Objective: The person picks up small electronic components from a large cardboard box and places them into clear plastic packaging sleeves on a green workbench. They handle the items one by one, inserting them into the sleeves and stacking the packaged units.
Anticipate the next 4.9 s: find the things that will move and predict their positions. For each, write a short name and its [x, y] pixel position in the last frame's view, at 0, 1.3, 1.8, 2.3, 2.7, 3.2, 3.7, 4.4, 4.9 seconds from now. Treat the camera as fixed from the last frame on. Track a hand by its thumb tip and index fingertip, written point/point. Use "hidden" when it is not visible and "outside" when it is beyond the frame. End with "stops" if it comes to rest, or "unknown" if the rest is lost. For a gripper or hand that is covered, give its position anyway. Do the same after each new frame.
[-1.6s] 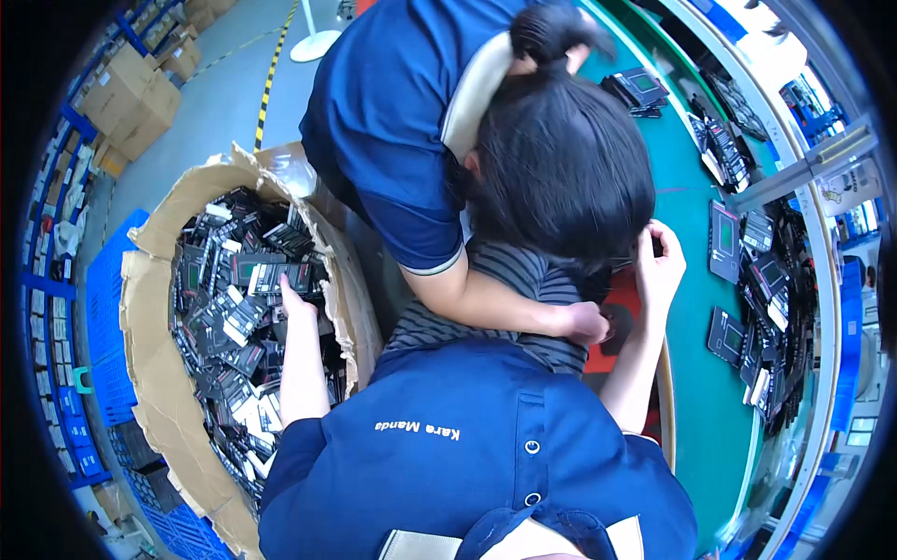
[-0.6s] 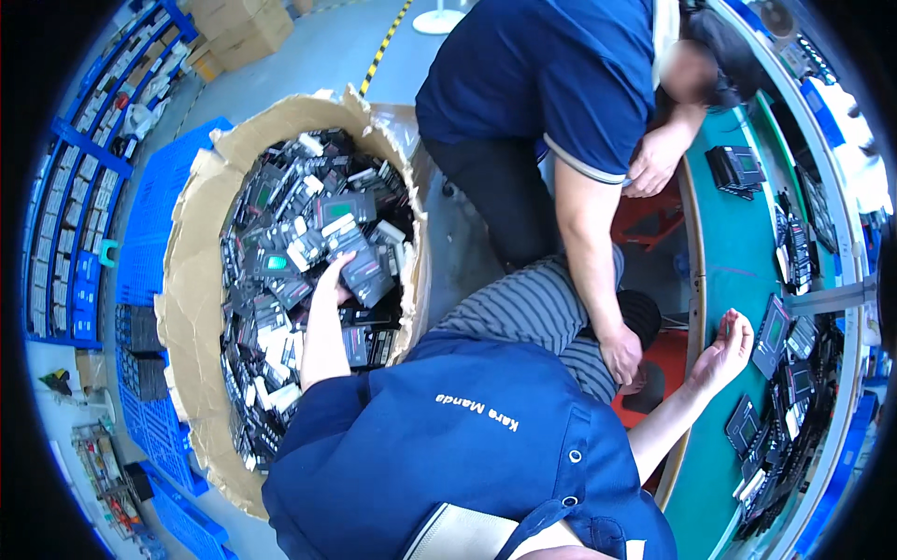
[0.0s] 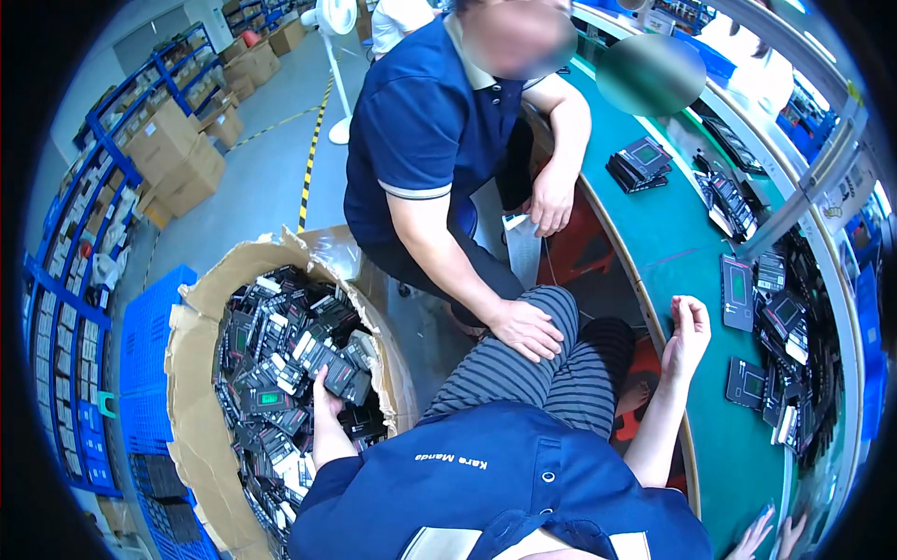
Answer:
bunch of black retail boxes: [334, 370] [331, 363] [329, 358] [330, 353] [284, 346] [241, 252] [776, 293] [790, 312] [774, 316]
left hand: [323, 366]/[333, 363] [335, 365]/[326, 358] [337, 367]/[327, 358] [339, 360]/[321, 354] [281, 350]/[259, 356] [242, 286]/[219, 270] [728, 355]/[783, 301] [767, 349]/[808, 325] [787, 324]/[804, 309]
right hand: [682, 301]/[680, 300] [712, 288]/[692, 268] [683, 287]/[670, 271] [700, 279]/[679, 264] [697, 299]/[677, 278] [721, 360]/[709, 353] [728, 461]/[729, 452] [721, 420]/[729, 414] [740, 391]/[782, 377]

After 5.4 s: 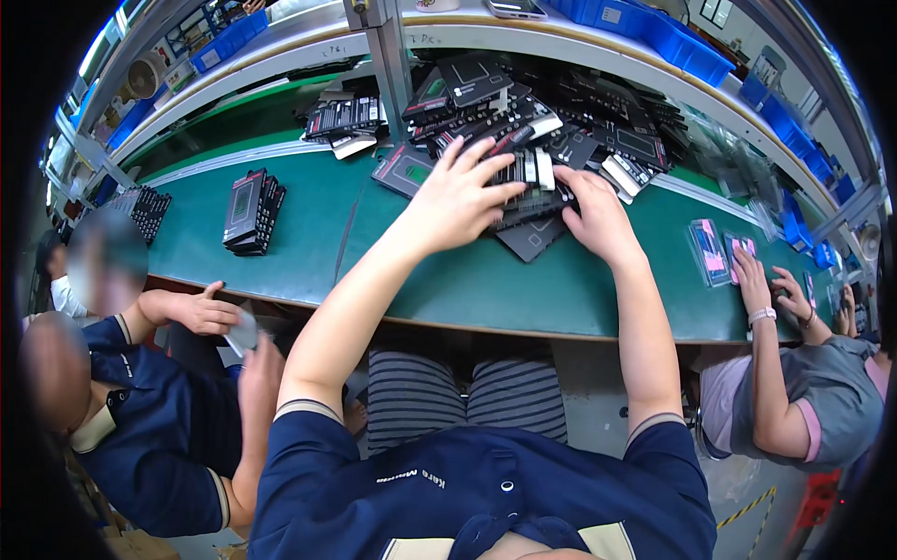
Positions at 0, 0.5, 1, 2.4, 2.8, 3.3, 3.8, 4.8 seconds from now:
black retail box: [531, 235] [566, 299] [515, 278] [555, 292] [519, 274] [511, 280] [366, 254] [361, 264]
clear blister pack with pink insert: [709, 252] [709, 252] [648, 262] hidden hidden hidden hidden hidden
black retail box: hidden [506, 206] [506, 206] [506, 206] [506, 206] [506, 206] [497, 203] [520, 286]
clear blister pack with pink insert: hidden hidden [736, 260] [736, 260] [736, 260] [736, 260] [736, 260] [605, 258]
left hand: [503, 205]/[518, 179] [551, 333]/[565, 281] [514, 254]/[508, 231] [541, 311]/[546, 235] [509, 230]/[483, 222] [484, 253]/[465, 235] [383, 256]/[362, 226] [520, 333]/[529, 310]
right hand: [573, 207]/[561, 167] [631, 298]/[618, 280] [637, 275]/[655, 254] [554, 270]/[562, 211] [538, 243]/[533, 232] [508, 290]/[537, 280] [542, 230]/[534, 210] [601, 293]/[618, 274]

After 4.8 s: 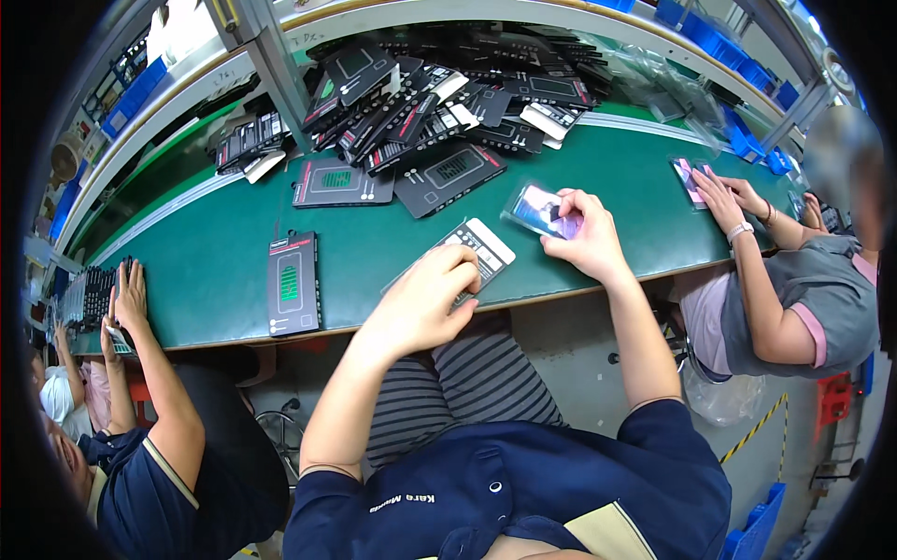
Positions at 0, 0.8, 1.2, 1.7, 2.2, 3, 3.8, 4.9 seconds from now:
black retail box: [455, 263] [410, 248] [415, 248] [293, 290] stops
black retail box: [448, 178] [448, 178] [448, 178] [441, 175] [519, 289] [453, 262] [439, 216] [413, 268]
clear blister pack with pink insert: hidden [624, 184] [624, 184] [624, 184] [643, 178] [530, 235] hidden hidden
left hand: [472, 312]/[474, 285] [393, 218]/[369, 211] [394, 225]/[377, 217] [283, 283]/[257, 259] [473, 315]/[516, 296] [469, 272]/[449, 218] [477, 256]/[419, 187] [380, 234]/[363, 218]
right hand: [548, 247]/[561, 224] [438, 220]/[431, 203] [425, 230]/[447, 198] [404, 259]/[415, 215] [625, 185]/[634, 171] [535, 272]/[557, 256] [494, 236]/[472, 189] [424, 288]/[457, 280]

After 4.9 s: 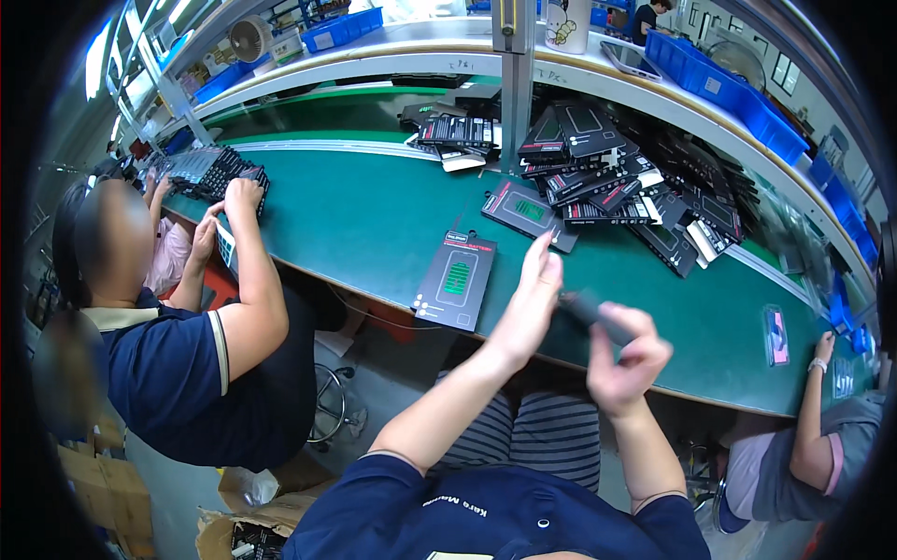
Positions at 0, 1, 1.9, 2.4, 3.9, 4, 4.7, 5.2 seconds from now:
black retail box: [596, 316] [459, 260] [460, 270] [460, 270] hidden hidden hidden hidden
black retail box: [530, 214] [550, 257] [615, 333] [628, 310] [451, 269] [454, 271] [373, 256] [363, 224]
clear blister pack with pink insert: [775, 336] [775, 336] [698, 335] hidden hidden hidden hidden hidden
black retail box: hidden hidden [403, 215] [403, 215] [403, 215] [403, 215] [495, 169] [506, 177]
left hand: [566, 276]/[548, 253] [488, 272]/[467, 223] [607, 357]/[625, 309] [624, 347]/[625, 268] [441, 286]/[418, 248] [472, 306]/[427, 254] [393, 285]/[357, 260] [483, 284]/[485, 216]
right hand: [580, 336]/[615, 342] [554, 317]/[555, 288] [689, 353]/[706, 336] [651, 343]/[655, 295] [516, 271]/[514, 253] [467, 237]/[466, 215] [522, 159]/[513, 152] [608, 243]/[628, 209]

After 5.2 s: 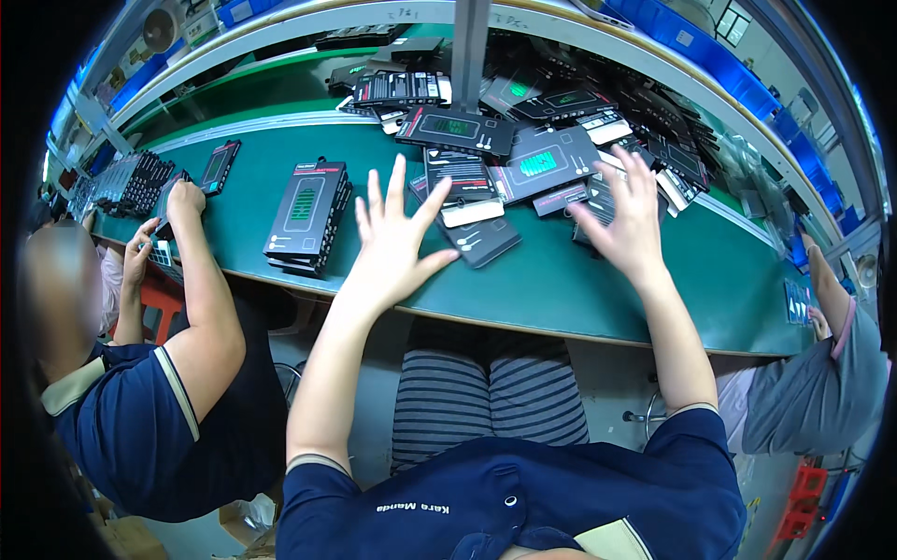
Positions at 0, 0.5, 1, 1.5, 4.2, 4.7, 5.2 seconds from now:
black retail box: [600, 207] [612, 214] [618, 217] [622, 215] [632, 219] stops
left hand: [450, 257]/[447, 181] [520, 241]/[517, 169] [521, 248]/[533, 183] [523, 243]/[529, 193] unknown
right hand: [583, 200]/[603, 165] [628, 200]/[647, 185] [622, 208]/[641, 182] [634, 193]/[639, 185] [795, 421]/[821, 369] [793, 425]/[829, 364] unknown

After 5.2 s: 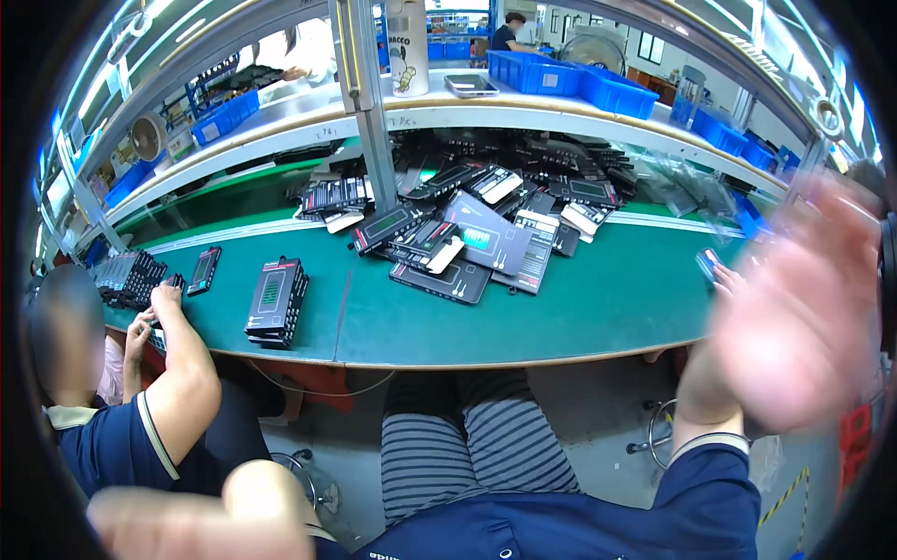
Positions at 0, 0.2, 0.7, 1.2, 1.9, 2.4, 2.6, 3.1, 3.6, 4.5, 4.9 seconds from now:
black retail box: [530, 252] [530, 250] [537, 327] [537, 334] [519, 347] [513, 294] [505, 298] [512, 302] [252, 290] [276, 288] [276, 288]
clear blister pack with pink insert: hidden hidden [730, 277] [714, 264] [582, 340] hidden hidden hidden hidden hidden hidden
black retail box: [442, 279] [442, 279] [442, 279] [442, 279] [442, 279] [442, 279] [442, 279] [442, 279] [431, 277] [501, 314] [492, 321]
clear blister pack with pink insert: hidden hidden hidden hidden hidden hidden hidden hidden [682, 259] [673, 267] [559, 331]
left hand: [140, 524]/[97, 479] [455, 313]/[424, 256] [511, 346]/[510, 298] [516, 355]/[522, 322] [537, 373]/[530, 317] [542, 310]/[494, 285] [495, 283]/[477, 272] [505, 305]/[496, 293] [233, 285]/[225, 272] [486, 339]/[484, 301] [503, 365]/[507, 308]
right hand: [803, 335]/[833, 248] [515, 240]/[540, 206] [603, 329]/[589, 328] [700, 262]/[717, 255] [584, 370]/[576, 341] [541, 288]/[521, 274] [528, 301]/[523, 289] [510, 328]/[549, 306] [452, 351]/[455, 302] [672, 283]/[682, 278] [577, 368]/[583, 342]

